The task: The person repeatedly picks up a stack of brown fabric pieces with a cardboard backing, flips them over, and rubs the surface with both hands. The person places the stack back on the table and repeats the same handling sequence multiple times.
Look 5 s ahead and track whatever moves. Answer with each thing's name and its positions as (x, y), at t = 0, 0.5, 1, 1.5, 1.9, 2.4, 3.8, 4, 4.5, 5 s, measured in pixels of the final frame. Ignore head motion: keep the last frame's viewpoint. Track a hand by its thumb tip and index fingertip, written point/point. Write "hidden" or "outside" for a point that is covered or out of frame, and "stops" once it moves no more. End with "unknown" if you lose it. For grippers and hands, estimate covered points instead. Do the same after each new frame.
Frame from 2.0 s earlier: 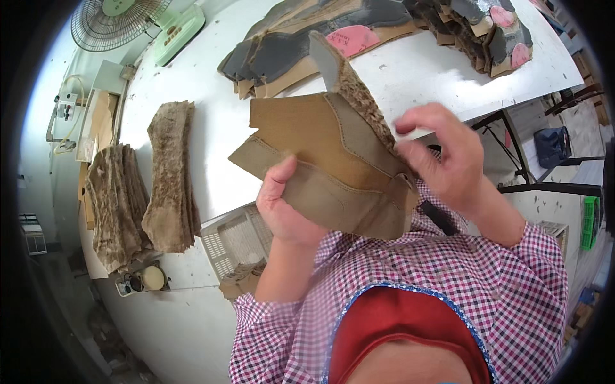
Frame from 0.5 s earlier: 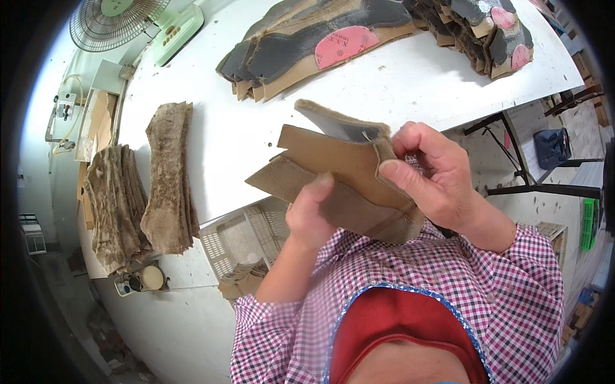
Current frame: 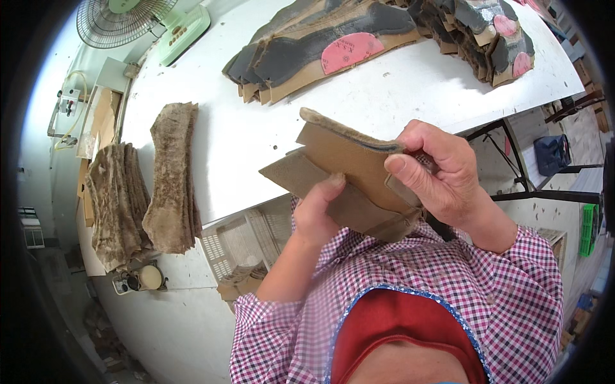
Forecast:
brown leather boot panel with fur lining: (348, 178) (375, 119) (340, 143) (337, 150) (337, 144) (335, 139) (326, 123) (325, 123) (333, 118) (343, 111)
left hand: (337, 181)/(353, 144) (394, 234)/(403, 197) (351, 219)/(353, 183) (351, 216)/(352, 170) (354, 195)/(353, 152) (355, 205)/(356, 158) (373, 182)/(362, 164) (375, 189)/(364, 166) (386, 189)/(380, 174) (399, 193)/(392, 178)
right hand: (395, 161)/(403, 164) (427, 16)/(406, 16) (398, 121)/(378, 130) (366, 122)/(363, 126) (421, 150)/(421, 129) (404, 178)/(411, 168) (404, 168)/(414, 161) (401, 171)/(409, 161) (410, 170)/(413, 167) (406, 143)/(407, 143)

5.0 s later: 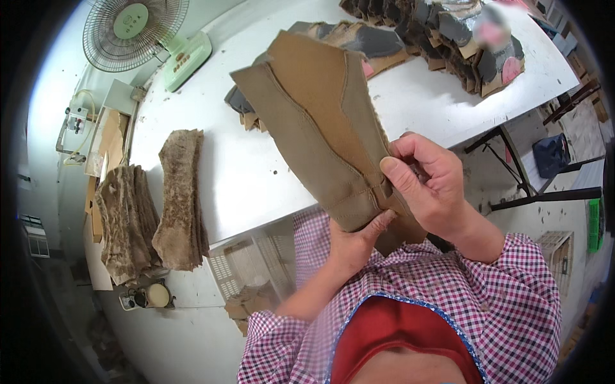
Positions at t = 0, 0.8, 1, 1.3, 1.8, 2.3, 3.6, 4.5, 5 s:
brown leather boot panel with fur lining: (332, 139) (344, 95) (348, 131) (361, 150) (361, 153) (356, 151) (375, 153) (375, 152) (356, 156)
left hand: (390, 211)/(383, 198) (352, 217)/(342, 191) (317, 185)/(300, 157) (358, 183)/(349, 169) (337, 203)/(333, 186) (340, 197)/(329, 181) (354, 160)/(340, 130) (390, 175)/(384, 134) (417, 165)/(408, 125)
right hand: (387, 166)/(389, 166) (434, 53)/(413, 51) (431, 39)/(412, 66) (397, 117)/(402, 109) (354, 187)/(329, 150) (335, 167)/(311, 153) (438, 114)/(441, 94) (437, 107)/(439, 105) (415, 130)/(412, 100)

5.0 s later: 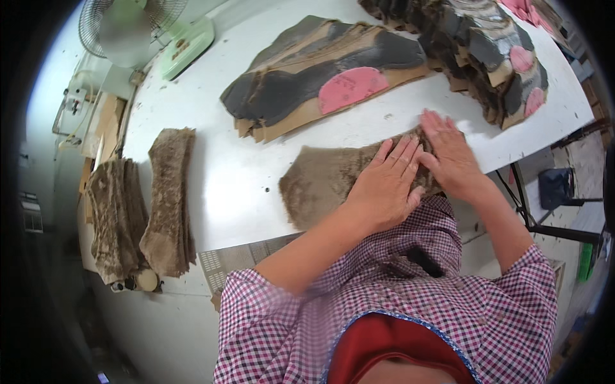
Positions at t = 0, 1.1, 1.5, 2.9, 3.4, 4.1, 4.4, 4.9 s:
brown leather boot panel with fur lining: (357, 175) (168, 190) (164, 199) stops
brown leather boot panel with fur lining: (334, 84) (334, 84) (335, 83) (500, 159) (368, 169) (375, 176) (392, 143) (400, 190)
left hand: (421, 193)/(417, 149) (155, 189)/(155, 191) (271, 93)/(261, 79) (322, 113)/(308, 68) (339, 153)/(369, 121) (354, 197)/(383, 170) (386, 188)/(402, 181) (367, 206)/(389, 198)
right hand: (424, 154)/(425, 120) (455, 129)/(451, 113) (346, 81)/(342, 86) (531, 185)/(517, 156) (440, 195)/(421, 169) (459, 171)/(454, 171) (409, 239)/(435, 191) (469, 196)/(455, 183)

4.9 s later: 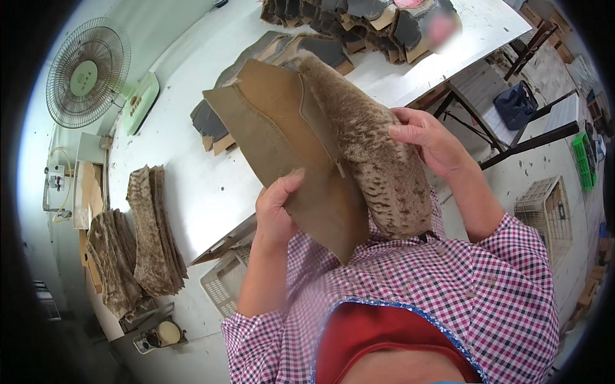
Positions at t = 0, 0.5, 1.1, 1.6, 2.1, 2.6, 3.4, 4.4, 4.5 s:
brown leather boot panel with fur lining: (327, 154) (321, 155) (295, 157) (287, 160) (296, 156) (308, 168) (323, 186) (287, 187) (286, 187)
left hand: (292, 174)/(315, 162) (299, 202)/(320, 167) (300, 196)/(321, 168) (301, 201)/(327, 172) (291, 202)/(295, 166) (241, 166)/(259, 139) (270, 192)/(289, 156) (241, 204)/(256, 159) (243, 204)/(258, 159)
right hand: (390, 130)/(378, 126) (373, 108)/(368, 101) (365, 133)/(362, 114) (354, 161)/(354, 152) (365, 157)/(365, 154) (357, 157)/(350, 153) (308, 143)/(302, 148) (342, 192)/(344, 176) (342, 193)/(344, 177)

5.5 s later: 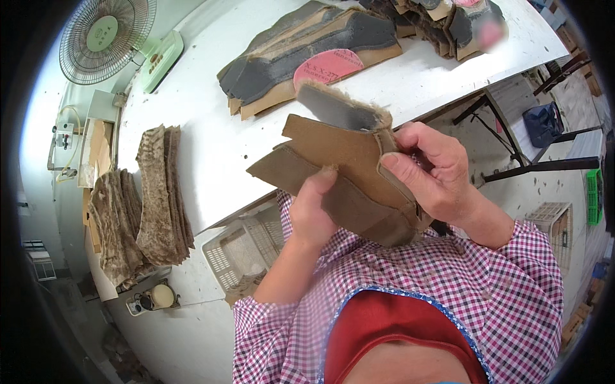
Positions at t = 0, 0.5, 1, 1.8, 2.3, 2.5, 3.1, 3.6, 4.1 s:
brown leather boot panel with fur lining: (346, 168) (358, 162) (369, 114) (357, 140) (322, 144) (322, 137) (291, 141) (290, 132) (304, 128)
left hand: (325, 173)/(345, 142) (329, 156)/(352, 132) (368, 174)/(354, 145) (370, 215)/(374, 183) (332, 221)/(333, 176) (345, 219)/(343, 166) (326, 192)/(316, 154) (326, 203)/(323, 156) (348, 174)/(333, 148)
right hand: (389, 161)/(393, 153) (389, 112)/(396, 127) (411, 44)/(392, 44) (396, 44)/(369, 38) (396, 93)/(385, 95) (365, 120)/(357, 126) (383, 152)/(385, 131) (383, 179)/(387, 163) (387, 179)/(394, 170)

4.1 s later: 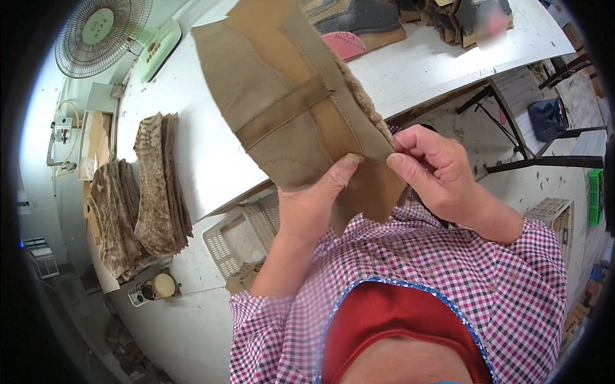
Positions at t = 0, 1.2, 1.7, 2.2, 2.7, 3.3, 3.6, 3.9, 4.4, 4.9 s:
brown leather boot panel with fur lining: (303, 110) (319, 83) (338, 81) (367, 82) (347, 62) (326, 123) (323, 119) (321, 124) (329, 121) (338, 116)
left hand: (350, 159)/(334, 132) (379, 167)/(367, 147) (398, 172)/(385, 152) (407, 184)/(396, 163) (349, 174)/(339, 157) (301, 171)/(302, 169) (275, 161)/(281, 155) (253, 138)/(252, 143) (253, 141)/(248, 146) (258, 128)/(249, 111)
right hand: (390, 165)/(398, 156) (398, 141)/(399, 137) (409, 112)/(409, 122) (433, 37)/(424, 40) outside/(418, 5) (357, 90)/(368, 83) (338, 125)/(323, 104) (338, 129)/(322, 105) (306, 155)/(298, 112) (300, 160)/(293, 117)

